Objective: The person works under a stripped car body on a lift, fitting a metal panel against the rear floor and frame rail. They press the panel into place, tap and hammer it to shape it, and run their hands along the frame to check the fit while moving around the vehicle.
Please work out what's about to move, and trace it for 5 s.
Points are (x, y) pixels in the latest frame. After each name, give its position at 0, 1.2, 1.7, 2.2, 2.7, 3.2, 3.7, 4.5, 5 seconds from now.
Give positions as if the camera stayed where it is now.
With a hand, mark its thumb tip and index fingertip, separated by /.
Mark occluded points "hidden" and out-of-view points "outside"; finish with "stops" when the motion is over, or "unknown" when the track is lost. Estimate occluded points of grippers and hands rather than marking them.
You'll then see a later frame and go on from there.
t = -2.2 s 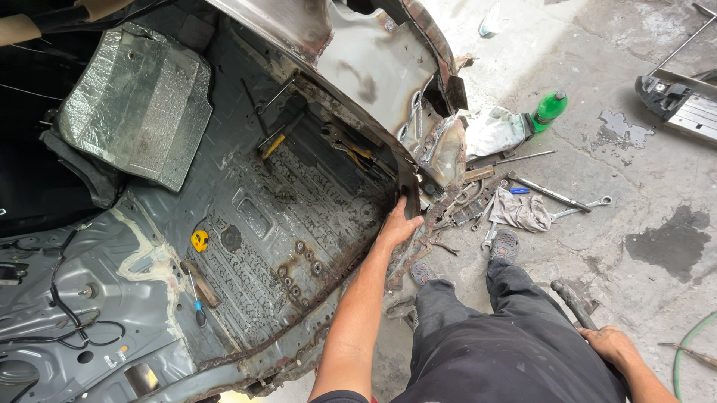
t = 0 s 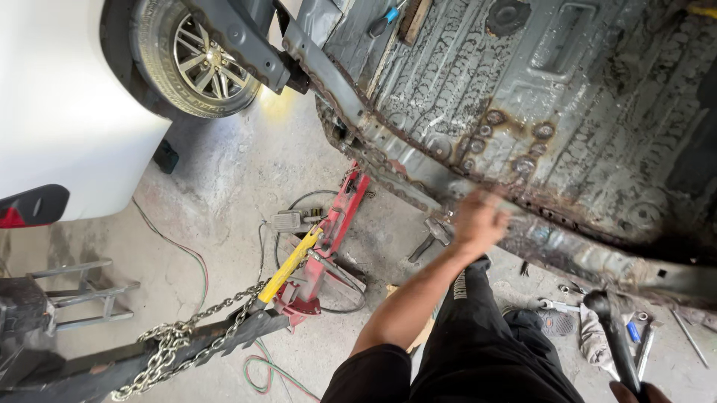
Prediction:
long-handled dark metal hammer: hidden hidden (614, 194) (593, 136) (583, 152) stops
curved gray metal door-frame panel: (515, 233) (457, 190) (446, 218) (440, 213) (446, 203) (466, 203) (461, 201) (464, 199) (454, 193)
left hand: (504, 211)/(501, 188) (365, 155)/(367, 158) (364, 149)/(372, 157) (361, 148)/(363, 158) (368, 145)/(368, 156) (445, 211)/(443, 186) (462, 224)/(465, 190) (469, 231)/(473, 191) (474, 234)/(477, 195)

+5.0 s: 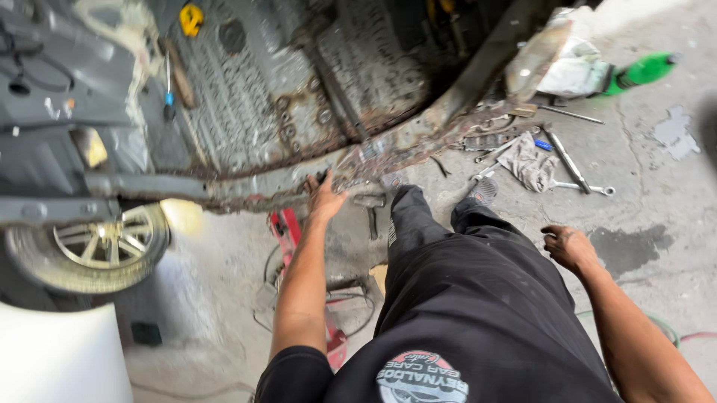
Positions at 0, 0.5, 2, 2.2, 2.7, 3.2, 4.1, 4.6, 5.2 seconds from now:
curved gray metal door-frame panel: (308, 177) (321, 175) (317, 182) (319, 181) (324, 179) (318, 179) (320, 174) (324, 173) (310, 179)
left hand: (351, 190)/(329, 163) (359, 197)/(336, 171) (279, 186)/(268, 176) (285, 188)/(272, 177) (285, 186)/(271, 175) (283, 186)/(266, 174) (341, 193)/(328, 174) (352, 186)/(338, 165) (361, 194)/(345, 171)
right hand: (544, 237)/(538, 228) (536, 221)/(532, 218) (555, 43)/(569, 37) (553, 39)/(557, 50) (552, 40)/(549, 57) (548, 48)/(544, 64) (502, 61)/(507, 68) (493, 77)/(497, 74) (458, 170)/(459, 164)

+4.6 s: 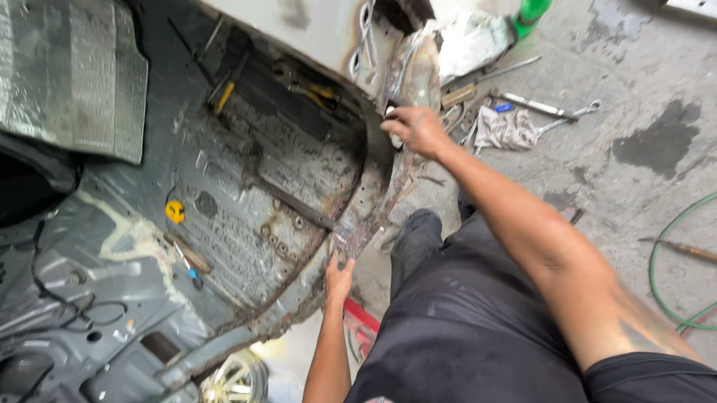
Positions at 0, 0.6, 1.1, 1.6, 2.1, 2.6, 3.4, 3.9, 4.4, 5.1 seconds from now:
long-handled dark metal hammer: (286, 198) (286, 198) (286, 198) (286, 198) (293, 201) (304, 218) (362, 237) (375, 228) (382, 227) (378, 222)
curved gray metal door-frame panel: (317, 272) (317, 276) (330, 274) (341, 273) (344, 273) (347, 267) stops
left hand: (353, 259)/(334, 248) (363, 262)/(341, 250) (312, 254)/(299, 252) (318, 248)/(304, 248) (321, 247)/(305, 246) (323, 244)/(306, 242) (319, 245)/(302, 241) stops
right hand: (387, 125)/(391, 118) (421, 199)/(420, 192) (401, 187)/(391, 165) (418, 185)/(408, 163) (332, 203)/(331, 182) (368, 223)/(381, 220) (423, 245)/(449, 240) (433, 232)/(456, 230) (437, 229)/(458, 223) (432, 225)/(456, 222)

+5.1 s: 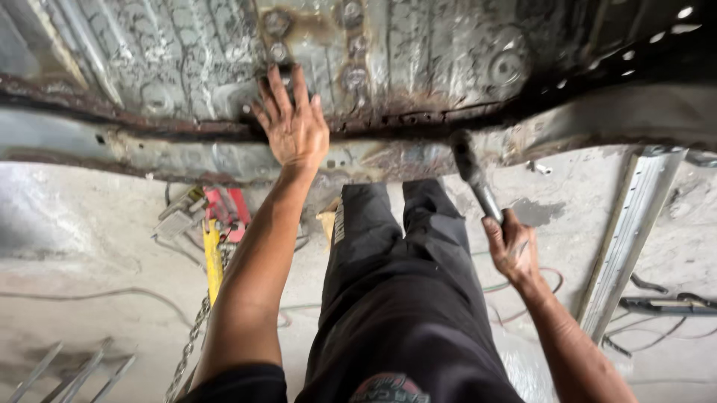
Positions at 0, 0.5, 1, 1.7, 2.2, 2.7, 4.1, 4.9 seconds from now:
long-handled dark metal hammer: (482, 190) (481, 201) (527, 150) (572, 66) hidden hidden outside outside
curved gray metal door-frame panel: (342, 160) (342, 161) (344, 159) (343, 160) (358, 153) (326, 156) (339, 89) (259, 160)
left hand: (315, 97)/(293, 63) (315, 98)/(296, 68) (319, 96)/(299, 68) (318, 100)/(301, 72) (322, 98)/(303, 70) (224, 110)/(190, 88) (332, 220)/(306, 209) (239, 193)/(236, 185)
right hand: (485, 216)/(497, 226) (488, 228)/(495, 230) (529, 175)/(530, 191) outside/(488, 0) (451, 117)/(456, 93) unknown

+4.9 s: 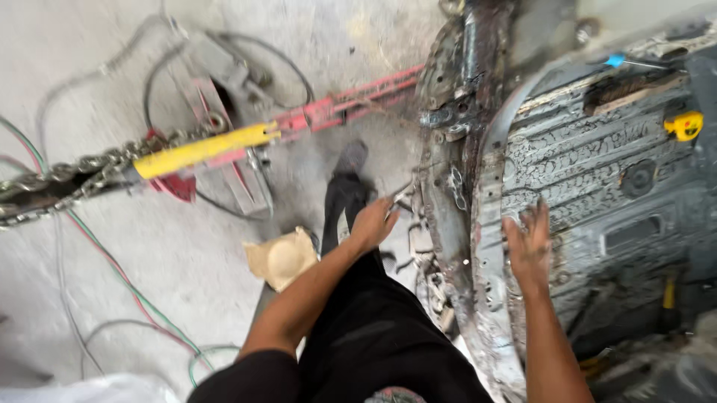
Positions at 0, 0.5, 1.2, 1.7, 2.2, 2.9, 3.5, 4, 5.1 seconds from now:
curved gray metal door-frame panel: (490, 263) (492, 263) (483, 268) (486, 257) (530, 274) (514, 283) (504, 281) (520, 281) (458, 253)
left hand: (401, 214)/(395, 201) (501, 166)/(490, 165) (477, 173)/(474, 171) (476, 158)/(481, 130) (462, 125)/(480, 98) (483, 86)/(473, 92) (475, 79)/(458, 85) (484, 95)/(474, 79) (517, 117)/(507, 89)
right hand: (507, 220)/(542, 201) (510, 102)/(565, 92) (504, 120)/(507, 119) (495, 113)/(496, 119) (462, 124)/(514, 96) (425, 148)/(469, 117) (423, 143)/(466, 113) (424, 149)/(468, 115) (446, 170)/(470, 138)

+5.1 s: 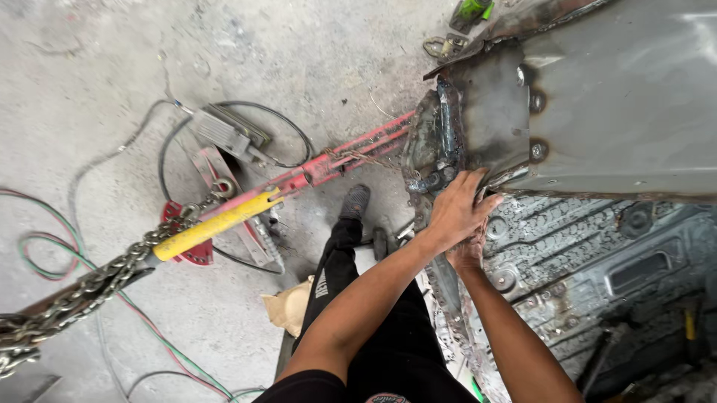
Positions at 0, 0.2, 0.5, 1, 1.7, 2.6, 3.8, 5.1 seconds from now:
curved gray metal door-frame panel: (457, 319) (459, 317) (476, 326) (476, 326) (463, 317) (502, 358) (479, 317) (486, 323)
left hand: (497, 196)/(485, 167) (499, 185)/(502, 165) (498, 191)/(506, 166) (493, 196)/(501, 166) (485, 187)/(486, 175) (484, 161)/(481, 152) (476, 174)/(470, 171) (443, 178)/(427, 184)
right hand: (442, 225)/(462, 195) (440, 230)/(457, 199) (440, 235)/(459, 204) (437, 233)/(457, 201) (431, 228)/(451, 200) (430, 243)/(453, 209) (426, 249)/(440, 221) (405, 237)/(421, 214)

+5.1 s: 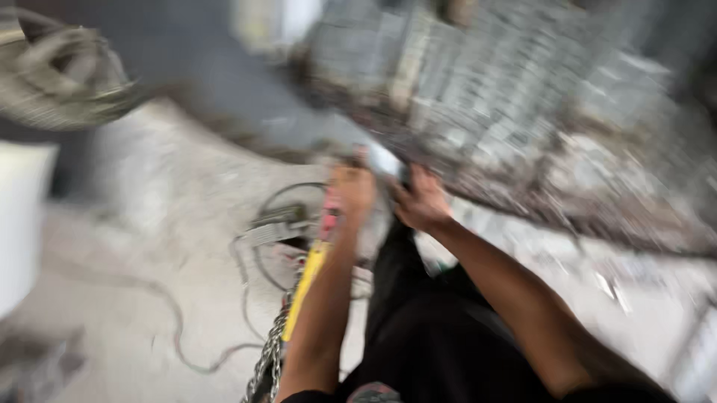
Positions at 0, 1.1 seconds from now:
curved gray metal door-frame panel: (527, 215) (531, 247)
left hand: (362, 147)/(360, 161) (358, 189)/(356, 196)
right hand: (397, 206)/(391, 179) (426, 225)/(431, 192)

